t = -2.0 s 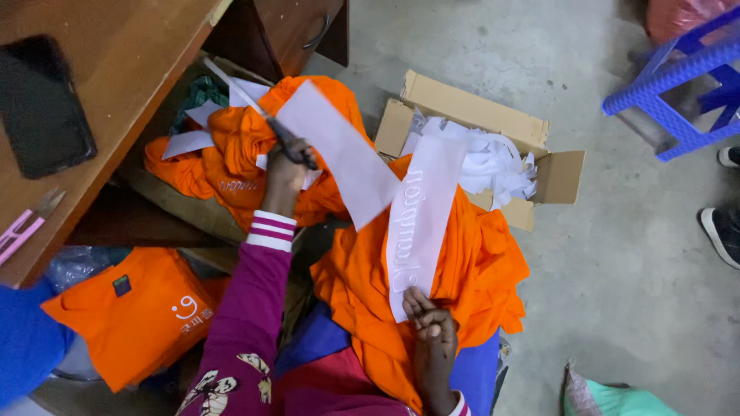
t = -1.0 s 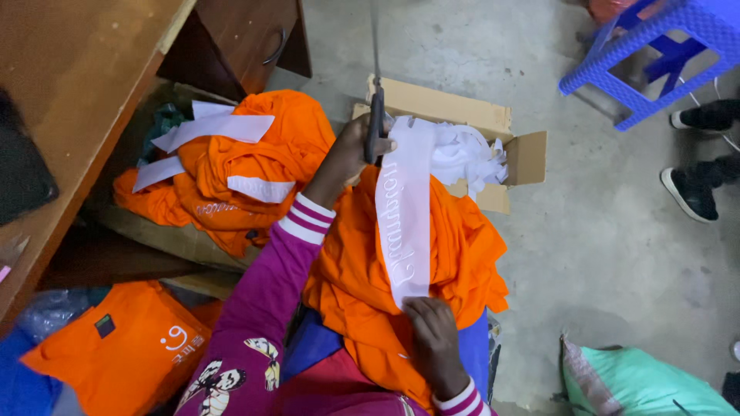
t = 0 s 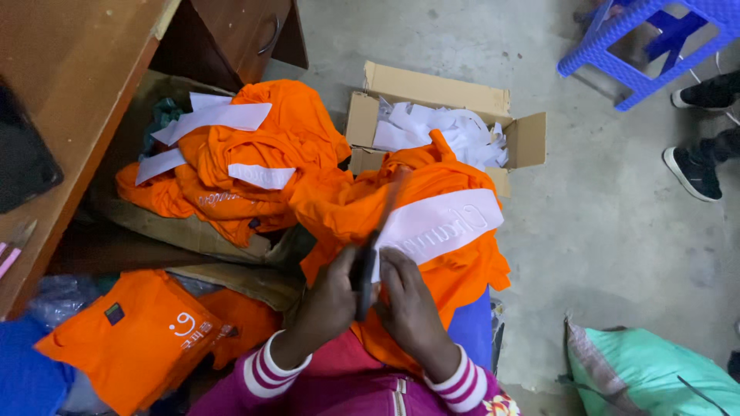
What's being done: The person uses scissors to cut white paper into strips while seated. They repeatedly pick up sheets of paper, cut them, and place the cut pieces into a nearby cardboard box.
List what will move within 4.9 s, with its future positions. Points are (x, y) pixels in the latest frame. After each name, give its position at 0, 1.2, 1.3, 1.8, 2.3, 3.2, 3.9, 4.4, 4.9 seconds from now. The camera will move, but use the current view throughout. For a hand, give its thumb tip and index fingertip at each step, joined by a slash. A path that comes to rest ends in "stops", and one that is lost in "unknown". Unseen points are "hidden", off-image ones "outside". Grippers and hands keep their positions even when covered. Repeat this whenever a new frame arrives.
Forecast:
black-handled scissors: (372, 240) (367, 304) (364, 306) (342, 306) (353, 316) (371, 327) (370, 325) (382, 324) (386, 326)
orange T-shirt: (399, 231) (384, 225) (385, 226) (389, 226) (394, 229) (398, 235) (407, 236) stops
white backing strip with lettering: (437, 225) (442, 252) (443, 251) (434, 262) (426, 287) (435, 302) (443, 309) (444, 312) (430, 318)
left hand: (378, 292)/(373, 274) (347, 343)/(342, 332) (349, 338)/(337, 331) (302, 341)/(307, 329) (320, 353)/(322, 345) (345, 367)/(331, 375) (347, 353)/(337, 345) (351, 362)/(349, 349) (364, 356)/(354, 344)
right hand: (376, 293)/(379, 266) (423, 297)/(423, 318) (421, 300)/(410, 304) (404, 312)/(400, 310) (379, 334)/(375, 330) (411, 332)/(419, 347) (424, 338)/(422, 322) (426, 331)/(443, 353) (411, 342)/(405, 331)

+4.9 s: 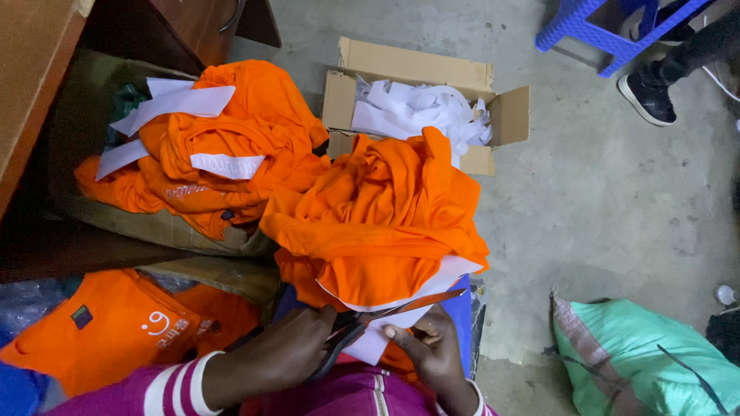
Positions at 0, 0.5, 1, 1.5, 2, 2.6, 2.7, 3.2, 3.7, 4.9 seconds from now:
black-handled scissors: (363, 319) (359, 309) (356, 320) (367, 307) (356, 309) (347, 327) (348, 327) (349, 328) (385, 243) (230, 147)
orange T-shirt: (382, 225) (382, 225) (381, 226) (382, 226) (380, 225) (379, 228) (380, 231) (380, 232) (372, 214) (223, 130)
white backing strip with lettering: (407, 310) (398, 310) (397, 310) (399, 318) (403, 317) (413, 320) (406, 325) (378, 337) (368, 318) (429, 106)
left hand: (341, 351)/(331, 339) (349, 343)/(322, 322) (329, 354)/(325, 351) (320, 323)/(318, 309) (307, 332)/(317, 310) (299, 361)/(306, 341) (294, 362)/(300, 345) (305, 372)/(302, 351) (350, 271)/(346, 246) (250, 182)/(230, 186)
right hand: (388, 336)/(382, 324) (407, 319)/(408, 310) (389, 327)/(394, 328) (417, 334)/(427, 341) (442, 304)/(425, 290) (438, 323)/(431, 332) (416, 335)/(410, 324) (391, 344)/(401, 366) (388, 325)/(378, 316) (466, 99)/(474, 104)

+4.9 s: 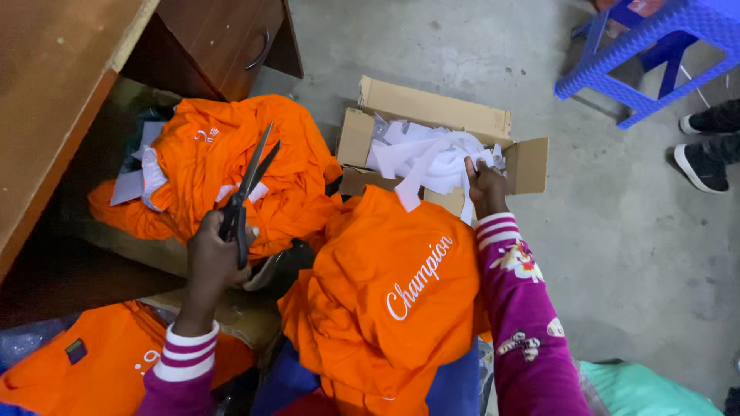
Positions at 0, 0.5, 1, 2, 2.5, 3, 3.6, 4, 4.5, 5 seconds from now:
black-handled scissors: (242, 196) (304, 242) (354, 199) (342, 244) (389, 273) (333, 281) (326, 296) (356, 293) (420, 159) (408, 105)
orange T-shirt: (393, 289) (387, 288) (389, 316) (403, 308) (394, 312) (395, 324) (382, 339) (380, 339) (449, 342) (376, 325)
plain white paper piece: hidden hidden hidden (408, 339) (453, 243) (396, 303) (383, 311) (394, 312) (389, 310) (415, 294)
left hand: (258, 234)/(237, 235) (319, 291)/(309, 283) (357, 249)/(353, 220) (380, 298)/(374, 287) (385, 321)/(379, 313) (378, 348)/(369, 330) (346, 358)/(337, 345) (378, 377)/(385, 362) (436, 201)/(462, 202) (407, 172)/(387, 157)
right hand: (483, 158)/(491, 161) (450, 226)/(449, 225) (447, 320)/(434, 300) (441, 332)/(404, 309) (517, 279)/(486, 259) (443, 297)/(431, 271) (485, 307)/(489, 302) (410, 362)/(396, 343) (385, 408)/(391, 376) (419, 378)/(427, 350)

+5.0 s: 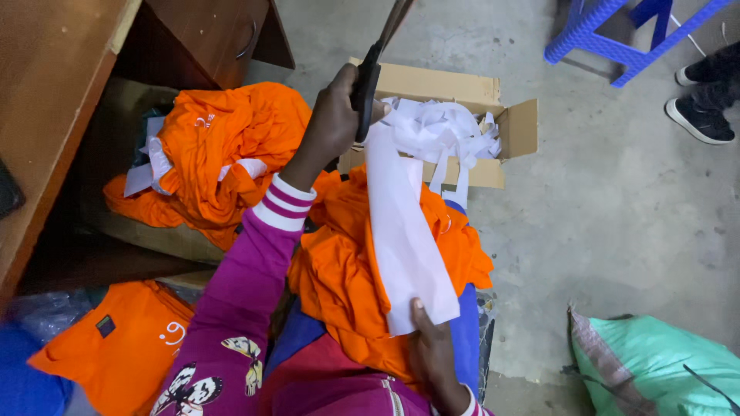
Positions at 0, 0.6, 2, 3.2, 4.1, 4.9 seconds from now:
black-handled scissors: (377, 49) (333, 346) (374, 303) (394, 247) (388, 244) (393, 185)
orange T-shirt: (370, 260) (365, 247) (369, 236) (367, 221) (363, 217) (370, 261)
plain white paper piece: (405, 231) (432, 227) (446, 225) (445, 224) (442, 226) (428, 226)
white backing strip with lettering: hidden hidden (371, 292) (376, 257) (366, 253) (354, 271)
left hand: (384, 114)/(365, 102) (310, 404)/(304, 399) (364, 371)/(338, 368) (384, 307)/(394, 312) (378, 298)/(374, 302) (390, 231)/(394, 251)
right hand: (417, 310)/(425, 289) (420, 290)/(414, 264) (398, 325)/(415, 301) (412, 313)/(402, 298) (405, 309)/(388, 291) (393, 307)/(380, 287)

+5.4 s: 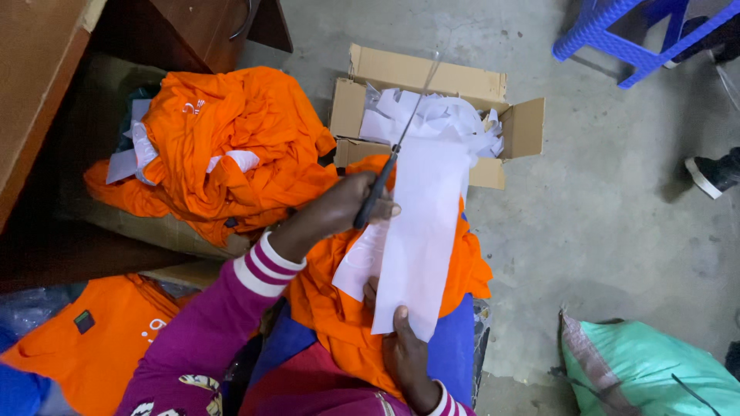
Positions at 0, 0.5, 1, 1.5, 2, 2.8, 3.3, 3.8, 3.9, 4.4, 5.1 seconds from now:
black-handled scissors: (395, 150) (193, 108) (156, 148) (244, 152) (446, 101) (283, 229) (335, 243) (326, 327) (322, 334) (339, 297) (323, 302)
orange T-shirt: (364, 266) (379, 245) (373, 240) (382, 244) (391, 258) (367, 248) (376, 244) (360, 230) (360, 231) (354, 236) (369, 237)
plain white paper piece: (419, 237) (276, 135) (222, 138) (149, 113) stops
white backing strip with lettering: (361, 260) (411, 218) (413, 217) (407, 218) (415, 214) (382, 221) (402, 218) (412, 217) (414, 216) (406, 230) (411, 245)
left hand: (402, 214)/(370, 215) (252, 134)/(240, 126) (186, 130)/(174, 135) (270, 169)/(261, 168) (429, 157)/(428, 141) (326, 265)/(309, 246) (344, 304)/(333, 279) (302, 383)/(294, 373) (294, 383)/(288, 376) (318, 342)/(310, 328) (286, 336)/(283, 324)
right hand: (402, 313)/(385, 287) (385, 315)/(385, 314) (383, 309)/(381, 309) (364, 308)/(372, 290) (408, 306)/(403, 297) (463, 237)/(448, 202) (337, 289)/(332, 277) (413, 264)/(402, 249) (414, 266)/(406, 250) (383, 294)/(372, 280) (373, 318)/(375, 310)

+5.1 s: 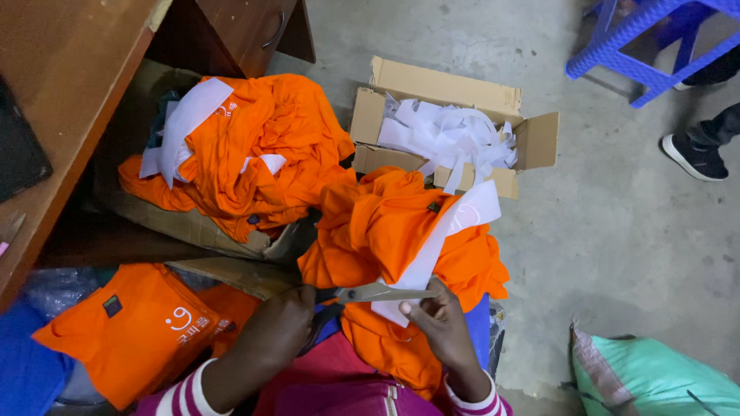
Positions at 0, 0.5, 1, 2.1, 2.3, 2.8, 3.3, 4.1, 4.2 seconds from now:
black-handled scissors: (349, 295) (356, 313) (368, 298) (393, 292) (402, 291) (407, 296) (407, 294) (412, 296) (405, 297)
white backing strip with lettering: (439, 240) (434, 264) (432, 264) (436, 274) (449, 270) (454, 274) (464, 275) (449, 281) (448, 283)
left hand: (313, 326)/(311, 315) (327, 350)/(323, 345) (339, 338)/(333, 335) (361, 331)/(361, 333) (371, 335)/(368, 321) (378, 332)/(375, 321) (373, 323)/(373, 307) (376, 332)/(371, 334) (371, 328)/(366, 328)
right hand: (401, 308)/(403, 301) (389, 319)/(387, 322) (391, 319)/(388, 303) (411, 316)/(411, 313) (445, 299)/(447, 290) (432, 303)/(429, 300) (448, 306)/(453, 292) (430, 306)/(429, 324) (432, 308)/(430, 323)

